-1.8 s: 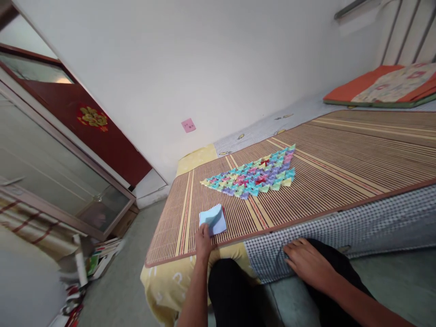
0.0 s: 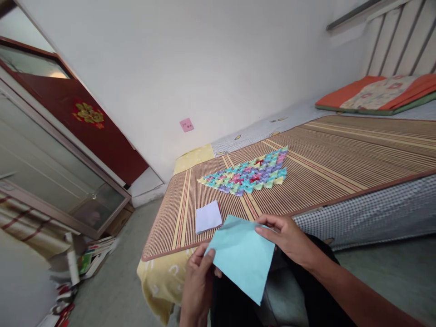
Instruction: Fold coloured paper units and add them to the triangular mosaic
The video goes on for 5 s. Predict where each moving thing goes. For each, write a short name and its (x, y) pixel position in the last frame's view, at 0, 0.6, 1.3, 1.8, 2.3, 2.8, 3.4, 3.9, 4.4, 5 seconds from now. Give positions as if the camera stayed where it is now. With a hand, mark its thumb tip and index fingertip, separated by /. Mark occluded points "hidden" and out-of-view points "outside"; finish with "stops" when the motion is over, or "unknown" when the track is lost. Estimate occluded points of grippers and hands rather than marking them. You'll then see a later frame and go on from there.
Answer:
light blue paper square: (242, 254) (227, 244) (238, 248) (247, 248) (243, 250) (247, 251) (255, 247) (255, 255) (258, 258) (269, 257)
right hand: (254, 228)/(254, 229) (244, 243)/(247, 246) (243, 230)/(244, 226) (249, 227)/(253, 231) (249, 228)/(256, 235) (248, 229)/(252, 234) (255, 231)/(265, 235) (252, 234)/(260, 238) (255, 235)/(267, 248) (259, 231)/(267, 244)

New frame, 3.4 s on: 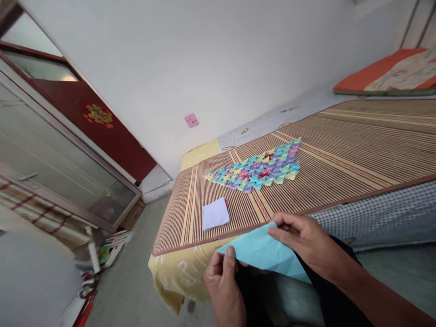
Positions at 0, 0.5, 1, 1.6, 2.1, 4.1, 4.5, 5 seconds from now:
light blue paper square: (266, 251) (266, 260) (269, 263) (282, 262) (263, 256) (258, 250) (254, 247) (263, 250)
left hand: (233, 247)/(237, 259) (264, 245)/(249, 232) (266, 250)/(258, 244) (232, 247)/(238, 274) (262, 246)/(249, 233) unknown
right hand: (265, 233)/(276, 237) (262, 237)/(271, 241) (265, 237)/(278, 252) (270, 234)/(279, 247) (260, 243)/(268, 245) (285, 263)/(279, 275) (277, 248)/(285, 258) (280, 244)/(290, 252)

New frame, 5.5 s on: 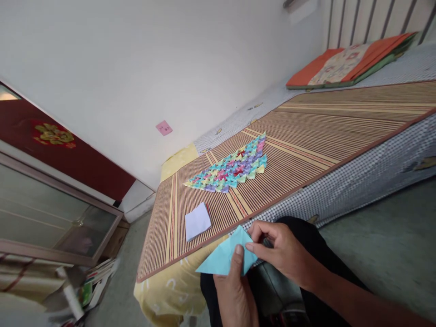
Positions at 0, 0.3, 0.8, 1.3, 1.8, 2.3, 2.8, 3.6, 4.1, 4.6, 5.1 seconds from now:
light blue paper square: (232, 253) (232, 254) (235, 258) (236, 257) (236, 257) (243, 246) (243, 241) (227, 247) (247, 243) (251, 250) (259, 257)
left hand: (236, 243)/(222, 230) (236, 244)/(217, 232) (240, 245)/(229, 234) (239, 247)/(225, 235) (240, 247)/(224, 234) (255, 251)/(252, 249) (253, 251)/(252, 250) (238, 244)/(227, 229) (251, 247)/(246, 243) (241, 248)/(237, 240) (226, 247)/(225, 259)
right hand: (247, 243)/(258, 249) (246, 238)/(257, 248) (250, 239)/(259, 249) (250, 237)/(259, 247) (249, 239)/(255, 241) (252, 229)/(265, 239) (253, 224)/(262, 234) (252, 248)/(260, 255) (255, 231)/(262, 236) (256, 239)/(264, 239) (263, 241)/(272, 243)

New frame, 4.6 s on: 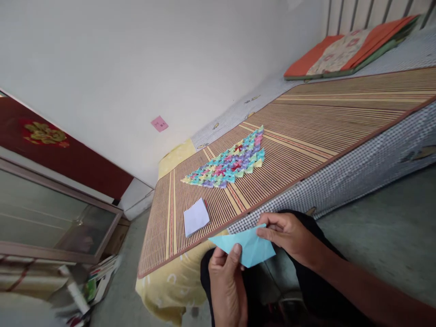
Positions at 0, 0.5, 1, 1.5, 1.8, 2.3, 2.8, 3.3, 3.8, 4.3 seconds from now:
light blue paper square: (249, 245) (256, 252) (241, 248) (261, 268) (247, 255) (240, 246) (247, 257) (247, 252) (250, 251) (254, 254)
left hand: (238, 243)/(235, 236) (224, 244)/(223, 255) (247, 247)/(267, 253) (254, 243)/(258, 243) (240, 235)/(242, 230) (239, 235)/(243, 235) (243, 240)/(246, 234) (246, 241)/(252, 241) (253, 245)/(255, 238) (256, 247)/(258, 241)
right hand: (254, 234)/(262, 234) (261, 236)/(270, 237) (260, 228)/(266, 236) (267, 251)/(253, 234) (265, 266)/(248, 270) (254, 277)/(248, 278) (259, 279)/(252, 277) (261, 254)/(257, 268) (260, 246)/(252, 233) (260, 246)/(265, 245)

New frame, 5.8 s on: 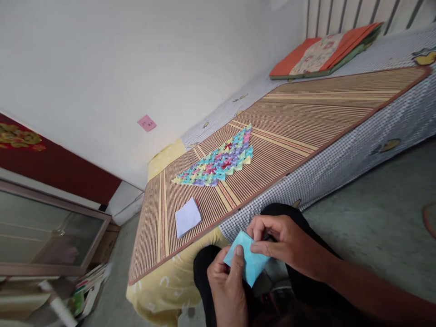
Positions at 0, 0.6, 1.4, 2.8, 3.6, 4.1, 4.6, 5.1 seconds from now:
light blue paper square: (247, 257) (250, 259) (251, 260) (258, 264) (268, 279) (265, 268) (262, 265) (230, 248)
left hand: (241, 245)/(248, 258) (246, 245)/(250, 259) (242, 248)/(243, 259) (244, 256)/(256, 258) (256, 264)/(271, 280) (256, 264)/(256, 266) (255, 263)/(253, 264) (223, 246)/(222, 238)
right hand: (252, 247)/(261, 246) (249, 242)/(258, 243) (249, 235)/(255, 241) (251, 238)/(252, 242) (249, 256)/(247, 253) (247, 244)/(258, 251) (243, 243)/(254, 247) (246, 240)/(252, 239)

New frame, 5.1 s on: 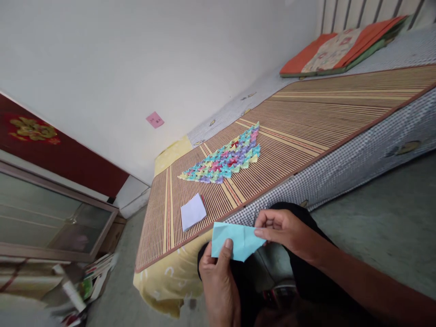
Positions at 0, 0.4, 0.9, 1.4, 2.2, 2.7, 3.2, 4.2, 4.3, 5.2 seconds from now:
light blue paper square: (236, 241) (238, 237) (243, 244) (249, 251) (249, 260) (247, 260) (240, 263) (241, 258) (242, 259) (251, 264)
left hand: (230, 238)/(229, 231) (228, 237)/(226, 228) (235, 238)/(236, 240) (244, 243)/(243, 247) (250, 249)/(252, 254) (233, 245)/(239, 239) (239, 247)/(247, 248) (242, 247)/(246, 243) (243, 247)/(247, 245) (246, 248)/(258, 256)
right hand: (253, 234)/(259, 233) (235, 251)/(237, 247) (243, 246)/(253, 261) (247, 235)/(246, 232) (242, 237)/(245, 242) (251, 227)/(241, 223) (252, 269)/(249, 273) (243, 246)/(253, 257) (243, 244)/(253, 253) (248, 246)/(254, 251)

